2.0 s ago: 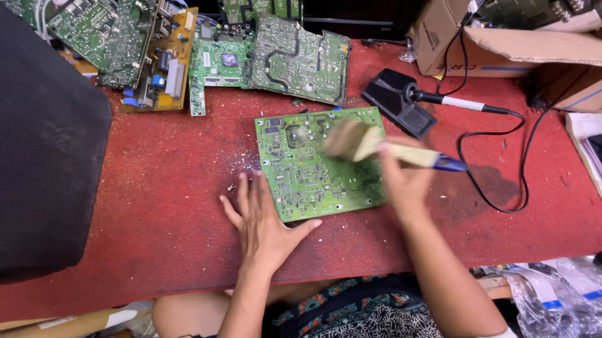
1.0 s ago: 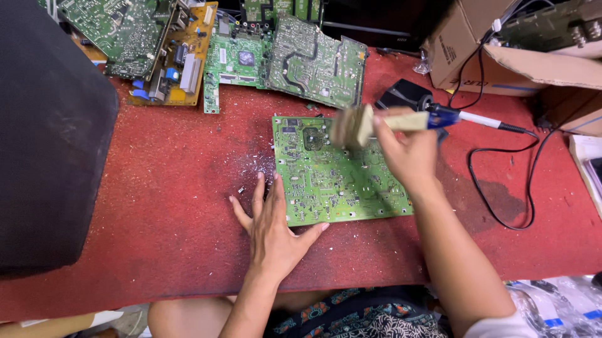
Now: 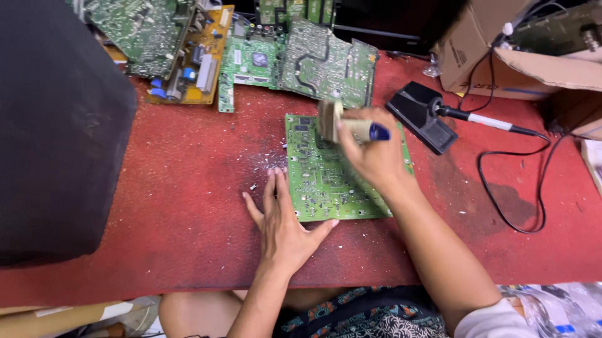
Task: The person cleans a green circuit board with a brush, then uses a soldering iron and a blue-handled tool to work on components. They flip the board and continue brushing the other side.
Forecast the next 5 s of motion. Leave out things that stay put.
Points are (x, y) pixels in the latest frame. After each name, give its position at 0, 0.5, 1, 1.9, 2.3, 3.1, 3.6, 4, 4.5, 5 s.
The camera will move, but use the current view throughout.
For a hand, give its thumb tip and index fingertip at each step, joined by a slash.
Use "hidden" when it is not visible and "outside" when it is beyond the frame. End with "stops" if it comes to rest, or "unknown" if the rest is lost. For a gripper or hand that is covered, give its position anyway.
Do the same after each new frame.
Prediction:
paintbrush with cream and blue handle: (350, 127) (340, 168) (347, 207) (410, 128) (446, 150) (466, 191) (417, 196) (405, 207) (418, 207) (438, 194)
left hand: (331, 226)/(279, 170) (333, 225)/(270, 170) (331, 224)/(262, 172) (333, 224)/(295, 176) (334, 224)/(295, 176) (333, 223)/(294, 176) (333, 223)/(294, 176) (334, 223)/(294, 175) (334, 223)/(294, 174) (369, 225)/(351, 199)
right hand: (344, 128)/(343, 121) (328, 164)/(330, 162) (325, 199)/(327, 197) (404, 126)/(402, 121) (434, 147)/(431, 144) (458, 186)/(454, 186) (412, 192)/(413, 186) (397, 206)/(400, 198) (406, 204)/(409, 197) (433, 191)/(438, 187)

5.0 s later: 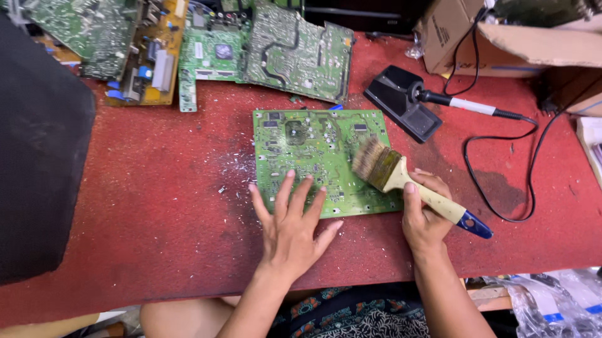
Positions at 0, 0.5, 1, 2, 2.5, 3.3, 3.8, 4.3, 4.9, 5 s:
paintbrush with cream and blue handle: (416, 187) (416, 189) (414, 176) (538, 154) (326, 173) (336, 144) (308, 139) (280, 148) (318, 156) (356, 145)
large green circuit board with a silver plate on one side: (325, 162) (326, 162) (327, 164) (324, 77) (334, 170) (337, 174) (341, 175) stops
left hand: (342, 224)/(324, 197) (340, 218)/(326, 192) (309, 224)/(284, 177) (254, 81)/(231, 81) (259, 131)/(263, 143) (260, 150)/(268, 146) (268, 151)/(272, 146) stops
right hand: (411, 184)/(416, 179) (409, 185)/(414, 180) (402, 175)/(405, 166) (544, 159)/(560, 152) (315, 172)/(322, 166) (323, 148)/(327, 140) (293, 141)/(295, 136) (272, 150)/(269, 143) (318, 168)/(307, 162) (352, 154)/(347, 145)

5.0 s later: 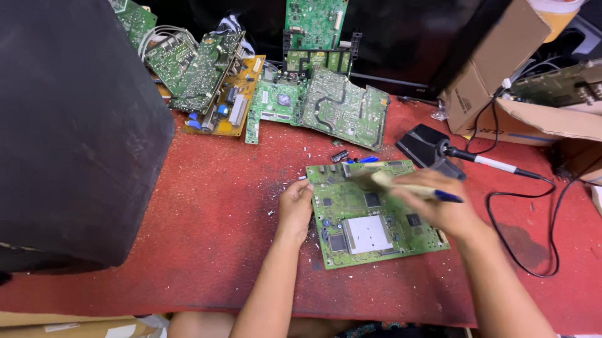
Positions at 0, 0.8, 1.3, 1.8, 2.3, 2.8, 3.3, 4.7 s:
paintbrush with cream and blue handle: (400, 186) (432, 175) (450, 176) (431, 179) (449, 190) (489, 235) (433, 245) (455, 294)
right hand: (395, 193)/(392, 185) (419, 177)/(424, 174) (435, 177)/(441, 174) (422, 179)/(427, 175) (441, 186)/(445, 180) (476, 227)/(481, 223) (425, 241)/(433, 235) (469, 309)/(449, 294)

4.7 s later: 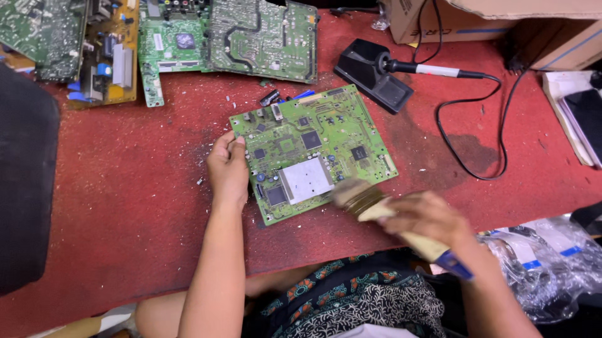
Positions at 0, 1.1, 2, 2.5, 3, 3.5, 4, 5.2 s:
paintbrush with cream and blue handle: (397, 223) (469, 161) (435, 177) (412, 171) (411, 144) (346, 134) (310, 202) (299, 115)
left hand: (240, 140)/(238, 131) (239, 140)/(239, 134) (238, 142)/(236, 135) (240, 141)/(236, 133) (241, 140)/(238, 131) (225, 136)/(239, 129) (227, 133)/(242, 131) (216, 132)/(241, 128)
right hand: (410, 236)/(392, 225) (449, 157)/(449, 154) (419, 171)/(420, 173) (400, 170)/(401, 165) (393, 140)/(398, 135) (331, 135)/(333, 127) (293, 195)/(296, 198) (283, 119)/(279, 113)

